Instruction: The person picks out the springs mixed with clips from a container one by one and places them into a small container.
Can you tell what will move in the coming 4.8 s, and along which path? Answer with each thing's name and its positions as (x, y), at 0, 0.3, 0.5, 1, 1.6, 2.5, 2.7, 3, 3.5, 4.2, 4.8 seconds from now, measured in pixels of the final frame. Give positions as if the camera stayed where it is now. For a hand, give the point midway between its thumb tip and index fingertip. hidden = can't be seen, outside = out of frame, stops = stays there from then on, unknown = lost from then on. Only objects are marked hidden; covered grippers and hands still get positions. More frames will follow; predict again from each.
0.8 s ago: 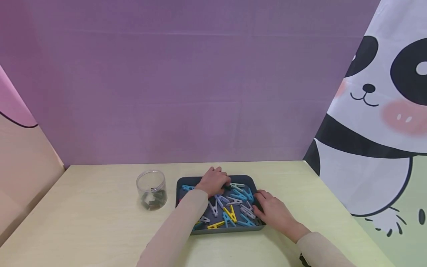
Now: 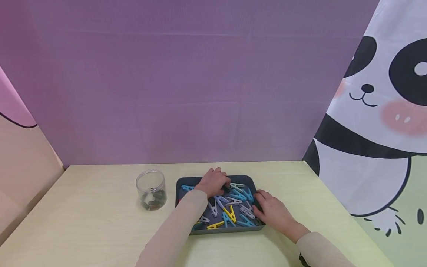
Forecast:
small black spring: (227, 188) (226, 188) (226, 187) (226, 188) (226, 188) (222, 186) (220, 186) (214, 185) (198, 183) (176, 176) (157, 175)
left hand: (234, 188) (234, 188) (234, 188) (234, 189) (235, 189) (231, 186) (229, 186) (224, 186) (208, 183) (185, 176) (166, 176)

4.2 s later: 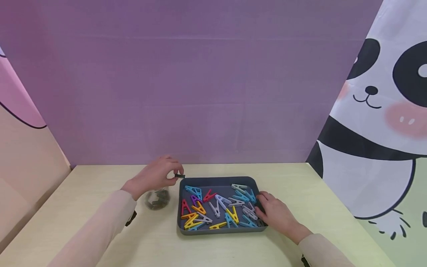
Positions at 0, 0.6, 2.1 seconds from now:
small black spring: (179, 176) (161, 175) hidden
left hand: (189, 176) (170, 176) unknown

